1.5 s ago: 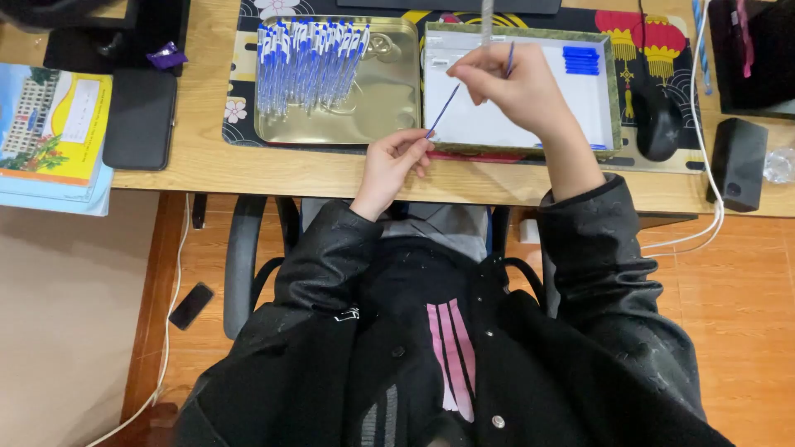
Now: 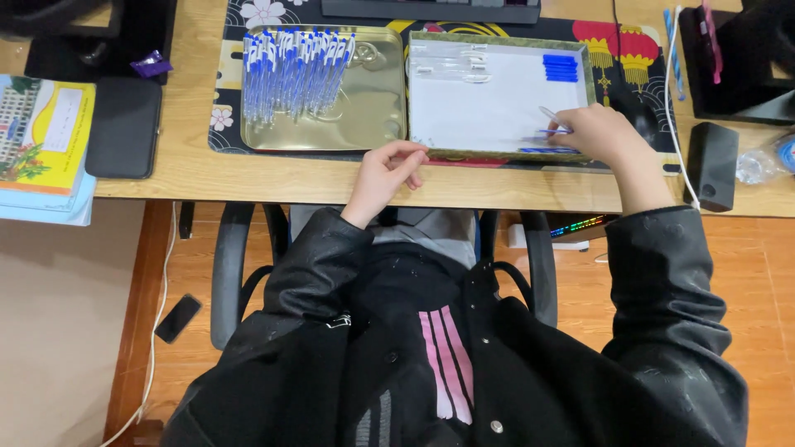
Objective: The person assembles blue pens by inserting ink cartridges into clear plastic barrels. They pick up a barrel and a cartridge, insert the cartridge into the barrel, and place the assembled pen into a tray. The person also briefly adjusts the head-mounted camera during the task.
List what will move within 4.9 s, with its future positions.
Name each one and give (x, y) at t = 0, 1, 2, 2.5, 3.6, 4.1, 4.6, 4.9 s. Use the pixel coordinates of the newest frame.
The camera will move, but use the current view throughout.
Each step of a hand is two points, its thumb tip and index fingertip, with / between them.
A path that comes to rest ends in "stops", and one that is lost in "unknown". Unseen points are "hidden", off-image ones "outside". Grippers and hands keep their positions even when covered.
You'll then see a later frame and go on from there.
thin blue ink cartridge: (555, 132) (519, 60) (482, 50) (530, 104) (482, 169) (485, 174) (485, 176) (471, 194)
clear pen barrel: (553, 117) (499, 76) (460, 74) hidden hidden hidden hidden hidden
clear pen barrel with white clip: hidden hidden hidden hidden (450, 177) (425, 159) (430, 171) (425, 174)
blue pen plunger: hidden hidden hidden hidden (469, 169) (438, 136) (438, 135) (424, 132)
left hand: (421, 155)/(427, 149) (417, 154)/(427, 151) (416, 154)/(424, 154) (349, 109)/(339, 100) (443, 186)/(453, 179) (432, 166)/(428, 149) (440, 170)/(435, 151) (431, 165)/(429, 144)
right hand: (550, 141)/(556, 134) (510, 77)/(512, 74) (475, 51)/(479, 63) (522, 105)/(515, 105) (455, 176)/(447, 156) (472, 163)/(454, 165) (481, 169)/(458, 168) (442, 181)/(437, 169)

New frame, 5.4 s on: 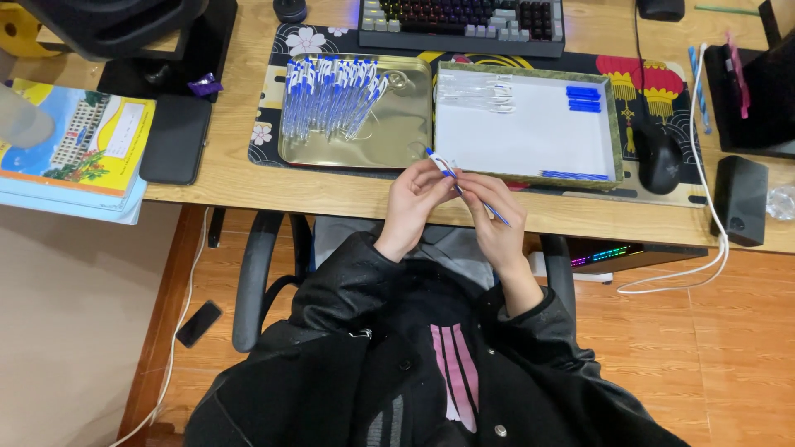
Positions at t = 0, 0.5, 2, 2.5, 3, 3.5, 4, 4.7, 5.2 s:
thin blue ink cartridge: (487, 205) (507, 192) (628, 161) (586, 98) (595, 79) (478, 199) (527, 159) (507, 121) (595, 72)
clear pen barrel with white clip: (452, 179) (461, 191) (453, 181) (440, 167) (439, 167) (435, 188) (466, 163) (471, 103) (560, 78)
blue pen plunger: (431, 153) (445, 172) (568, 146) (585, 103) (585, 109) (585, 109) (585, 109) (585, 109) hidden
thin blue ink cartridge: hidden hidden hidden hidden hidden (437, 194) (469, 163) (444, 151) (440, 154)
left hand: (453, 179)/(446, 159) (463, 193)/(460, 173) (450, 189)/(457, 182) (436, 173)/(448, 172) (434, 173)/(445, 148) (427, 170)/(422, 148) (421, 165)/(424, 157) (436, 179)/(442, 164) (436, 174)/(443, 165)
right hand: (461, 189)/(456, 182) (477, 182)/(471, 178) (581, 141)/(581, 134) (583, 102)/(590, 100) (587, 83)/(596, 81) (465, 200)/(459, 184) (487, 166)/(487, 154) (456, 122)/(461, 114) (556, 79)/(564, 82)

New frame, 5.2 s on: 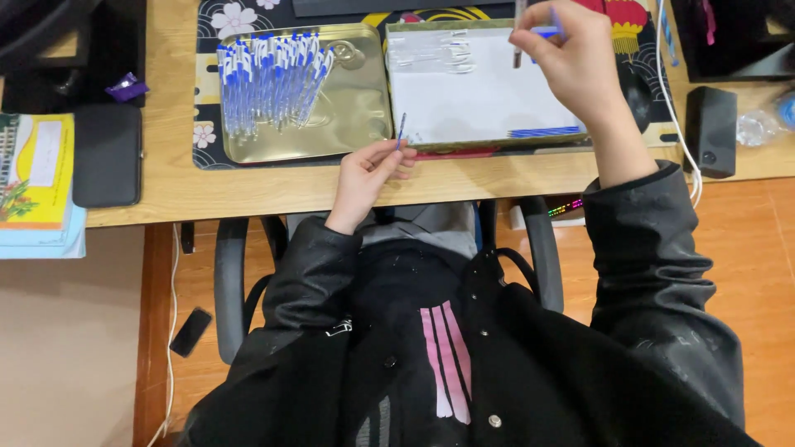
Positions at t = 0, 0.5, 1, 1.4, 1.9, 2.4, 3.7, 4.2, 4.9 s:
thin blue ink cartridge: (554, 19) (465, 41) (469, 24) (424, 41) (426, 94) (421, 100) (415, 138) (532, 99) (549, 93)
clear pen barrel with white clip: (518, 31) (448, 61) (446, 22) (419, 49) hidden hidden hidden hidden hidden
thin blue ink cartridge: (400, 132) (402, 132) (402, 133) (404, 135) (393, 126) (403, 133) (397, 128) (529, 110) (538, 134)
left hand: (399, 155)/(406, 143) (401, 155)/(409, 145) (400, 158)/(408, 147) (401, 158)/(410, 148) (394, 153)/(402, 143) (398, 156)/(406, 145) (400, 157)/(406, 141) (394, 151)/(409, 146) (375, 135)/(384, 123)
right hand: (514, 33)/(522, 35) (463, 52)/(467, 48) (455, 25)/(456, 10) (432, 41)/(433, 36) (401, 106)/(387, 113) (399, 119)/(404, 122) (394, 143)/(384, 139) (534, 113)/(533, 112) (543, 101)/(544, 104)

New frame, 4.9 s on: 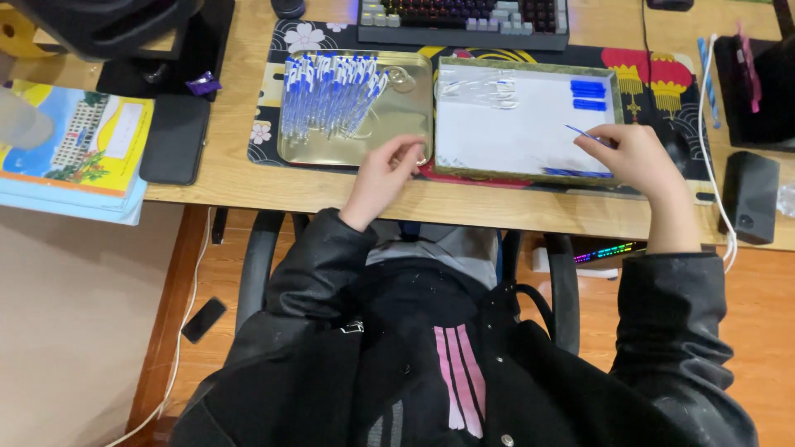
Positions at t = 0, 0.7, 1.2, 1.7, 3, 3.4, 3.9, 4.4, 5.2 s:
thin blue ink cartridge: (586, 134) (537, 164) (515, 179) (521, 179) (515, 210) (519, 200) (515, 198) (547, 194) (591, 115)
clear pen barrel with white clip: hidden hidden (372, 98) (476, 192) (468, 206) (456, 211) (468, 208) (476, 212) (453, 181)
blue pen plunger: hidden hidden (388, 79) (513, 180) (451, 179) (453, 173) (487, 198) (501, 196) (592, 121)
left hand: (417, 151)/(427, 141) (379, 126)/(364, 117) (367, 122)/(357, 121) (472, 206)/(481, 182) (463, 194)/(461, 177) (460, 197)/(461, 180) (475, 216)/(476, 192) (475, 214)/(483, 207) (450, 186)/(457, 188)
right hand: (580, 141)/(580, 144) (532, 169)/(523, 169) (509, 182)/(502, 184) (498, 183)/(495, 177) (481, 199)/(470, 195) (516, 189)/(487, 199) (483, 197)/(483, 188) (516, 190)/(510, 183) (607, 117)/(606, 117)

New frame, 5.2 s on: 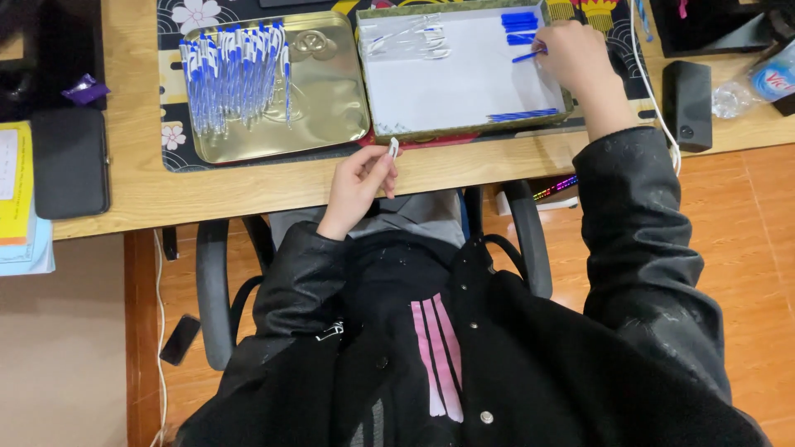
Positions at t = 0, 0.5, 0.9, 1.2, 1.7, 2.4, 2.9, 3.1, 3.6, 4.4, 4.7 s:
thin blue ink cartridge: (524, 50) (538, 7) (501, 20) (423, 151) (453, 135) (482, 44) (434, 15) (415, 9) outside (415, 88) (409, 98)
clear pen barrel with white clip: (393, 151) (392, 151) (387, 160) (398, 176) (412, 143) (441, 25) (396, 40) (391, 26) (381, 2) hidden hidden
blue pen plunger: (527, 56) (518, 41) (517, 44) (515, 48) (515, 48) hidden hidden hidden hidden hidden hidden
thin blue ink cartridge: hidden hidden hidden (401, 179) (416, 142) (395, 130) (375, 114) (376, 112) (377, 112) (386, 117) (380, 118)
left hand: (390, 157)/(399, 158) (390, 158)/(398, 161) (385, 157)/(392, 135) (371, 146)/(369, 133) (381, 147)/(380, 132) (394, 157)/(402, 144) (385, 147)/(386, 139) stops
right hand: (542, 49)/(541, 48) (522, 38)/(535, 29) (498, 29)/(504, 51) (406, 158)/(398, 160) (419, 151)/(409, 135) (429, 47)/(435, 49) (417, 30)/(414, 29) (416, 20)/(417, 11) (390, 5)/(377, 7) (421, 102)/(427, 109) (410, 117)/(412, 112)

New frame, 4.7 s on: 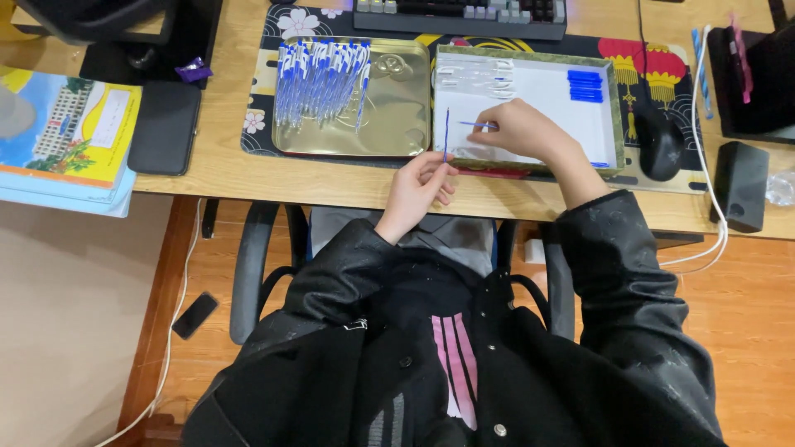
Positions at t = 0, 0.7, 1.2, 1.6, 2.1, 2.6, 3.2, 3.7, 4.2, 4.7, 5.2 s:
thin blue ink cartridge: (476, 123) (532, 125) (571, 149) (563, 124) (564, 132) (560, 151) (509, 180) (507, 197) (493, 205) (504, 182) (503, 167)
thin blue ink cartridge: (446, 135) (540, 127) (562, 160) hidden hidden hidden hidden hidden hidden hidden hidden
blue and clear pen: hidden hidden hidden hidden (364, 86) (420, 129) (467, 186) (441, 175) (450, 178) (461, 190) (460, 192)
left hand: (445, 168)/(451, 156) (445, 170)/(455, 157) (445, 170)/(455, 161) (449, 174)/(460, 164) (361, 110)/(355, 102) (413, 144)/(411, 139) (466, 189)/(470, 177) (443, 170)/(448, 157) (447, 168)/(447, 155) (463, 187)/(459, 167) (469, 195)/(465, 175)
right hand: (473, 140)/(475, 136) (540, 128)/(535, 124) (565, 157)/(572, 156) (565, 133)/(564, 129) (559, 142)/(553, 142) (538, 150)/(523, 144) (483, 182)/(477, 163) (485, 183)/(470, 178) (468, 187)/(457, 178) (481, 182)/(473, 179) (495, 180)/(479, 171)

